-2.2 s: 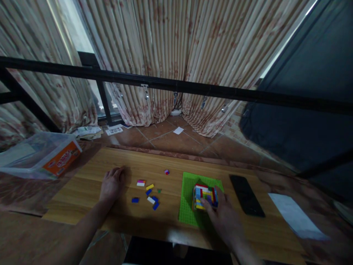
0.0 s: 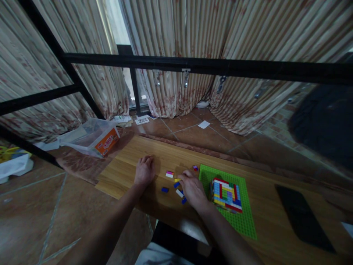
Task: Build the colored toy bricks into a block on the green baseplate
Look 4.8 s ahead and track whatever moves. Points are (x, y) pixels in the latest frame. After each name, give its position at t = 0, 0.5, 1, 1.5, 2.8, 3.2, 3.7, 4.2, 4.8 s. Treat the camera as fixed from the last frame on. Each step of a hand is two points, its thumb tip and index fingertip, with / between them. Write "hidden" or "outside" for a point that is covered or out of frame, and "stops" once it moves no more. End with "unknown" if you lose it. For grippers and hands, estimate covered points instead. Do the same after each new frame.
yellow brick: (178, 180) (179, 176) (237, 185) (222, 177) (219, 176) stops
left hand: (152, 163)/(154, 159) (151, 162)/(154, 157) (156, 162)/(157, 159) (209, 176)/(208, 169) (211, 182)/(213, 173) (213, 185)/(218, 175) (213, 184)/(220, 176) (203, 189)/(210, 174) (163, 190)/(165, 189)
right hand: (181, 180)/(176, 182) (183, 179)/(179, 177) (245, 188)/(234, 185) (230, 179)/(221, 176) (226, 177)/(218, 175) (224, 178)/(215, 177) (223, 178)/(215, 177) (226, 181)/(219, 176) (251, 197)/(244, 192)

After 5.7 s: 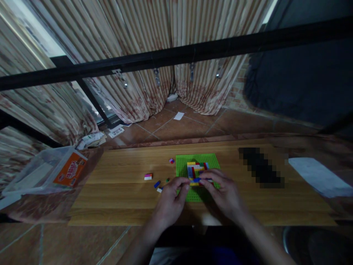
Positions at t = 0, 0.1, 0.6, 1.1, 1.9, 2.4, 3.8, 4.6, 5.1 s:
blue brick: (196, 180) (202, 168) (199, 162) stops
blue brick: (166, 195) (166, 195) (166, 195) (166, 195) (166, 195) hidden (156, 188) stops
left hand: (187, 185)/(191, 183) (184, 176)/(188, 172) (196, 160)/(199, 157) (198, 162)/(200, 160) (196, 163)/(197, 157) (177, 164)/(178, 159) (155, 191)/(159, 184) stops
right hand: (202, 180)/(198, 180) (205, 169)/(202, 169) (202, 162)/(200, 163) (202, 162)/(200, 163) (199, 160)/(198, 162) (208, 162)/(206, 161) (210, 176)/(204, 170) (206, 161)/(202, 166) (206, 162)/(203, 168)

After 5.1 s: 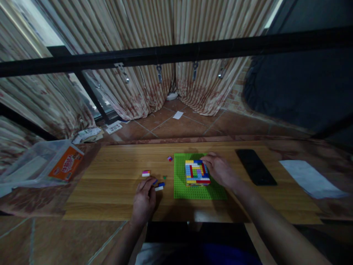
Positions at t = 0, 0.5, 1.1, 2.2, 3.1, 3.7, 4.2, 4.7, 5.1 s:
blue brick: (154, 185) (156, 185) hidden (201, 163) (202, 163) (202, 162) (204, 165) stops
left hand: (153, 188)/(157, 181) (153, 188)/(157, 181) (194, 159)/(197, 157) (199, 159)/(202, 163) (200, 158)/(201, 163) (199, 159)/(200, 164) (195, 159)/(198, 159) (192, 158)/(195, 157) (177, 160)/(181, 158)
right hand: (204, 160)/(201, 167) (203, 163)/(202, 169) (210, 158)/(205, 157) (203, 159)/(203, 160) (205, 158)/(202, 163) (205, 158)/(201, 163) (208, 158)/(202, 165) (208, 158)/(203, 165) (207, 161)/(203, 166)

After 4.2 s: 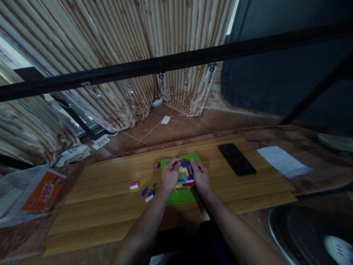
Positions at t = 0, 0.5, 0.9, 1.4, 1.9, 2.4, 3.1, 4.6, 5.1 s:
blue brick: (152, 193) (152, 193) (152, 193) (152, 193) (153, 194) (159, 192) (186, 183) (202, 173) (204, 176)
white brick: (149, 198) (149, 198) (149, 198) (149, 198) (151, 199) (156, 195) (171, 200) (184, 165) (186, 165)
left hand: (180, 162)/(183, 162) (176, 162)/(180, 160) (162, 167)/(166, 164) (146, 205)/(148, 201) (149, 199)/(151, 200) (156, 194)/(157, 192) (168, 201)/(171, 199) (183, 168)/(184, 163) (185, 164)/(188, 164)
right hand: (191, 160)/(188, 167) (191, 160)/(189, 167) (191, 162)/(189, 168) (191, 164)/(189, 170) (190, 163)/(189, 168) (193, 164)/(191, 163) (188, 184)/(185, 183) (203, 173)/(202, 173) (205, 176)/(204, 177)

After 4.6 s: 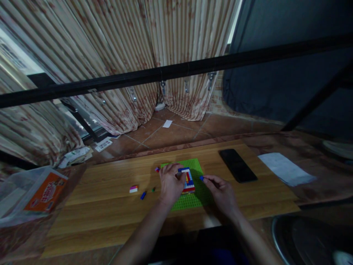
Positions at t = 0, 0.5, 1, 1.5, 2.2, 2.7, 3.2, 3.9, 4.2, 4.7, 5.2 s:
blue brick: (201, 178) (203, 182) (202, 181) (187, 172) (182, 170) (181, 171) (180, 175) stops
left hand: (183, 173)/(184, 167) (185, 168)/(188, 168) (185, 168)/(188, 169) (174, 165)/(178, 163) (180, 170)/(181, 169) (178, 171)/(180, 169) (169, 175)/(171, 171) (180, 169)/(183, 172) (181, 169)/(182, 171) (180, 169)/(180, 168) (182, 170)/(181, 175)
right hand: (203, 179)/(202, 178) (205, 182)/(204, 182) (203, 182)/(203, 182) (188, 171)/(184, 172) (180, 172)/(180, 169) (178, 173)/(179, 168) (192, 168)/(191, 168) (184, 167)/(184, 172) (184, 167)/(183, 171) (184, 168)/(183, 172) (187, 169)/(184, 177)

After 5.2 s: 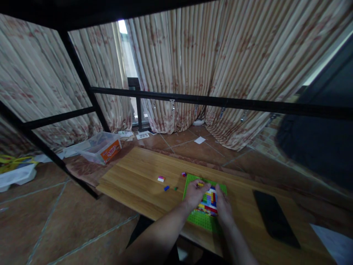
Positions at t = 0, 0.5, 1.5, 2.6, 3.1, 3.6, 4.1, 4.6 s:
pink brick: (161, 177) (161, 177) (168, 182) (180, 204) (176, 214) (175, 188) (175, 185) (211, 190)
white brick: (161, 180) (161, 180) (166, 184) (176, 209) (173, 218) (165, 193) (169, 188) hidden
left hand: (210, 184)/(207, 188) (191, 182)/(189, 176) (164, 183)/(166, 184) (179, 201)/(180, 202) (178, 210)/(177, 214) (167, 194)/(168, 192) (170, 191)/(170, 185) (180, 197)/(183, 191)
right hand: (216, 184)/(208, 191) (218, 186)/(210, 190) (218, 192)/(215, 190) (183, 201)/(179, 205) (178, 210)/(175, 216) (175, 187)/(173, 190) (176, 186)/(173, 187) (213, 192)/(208, 190)

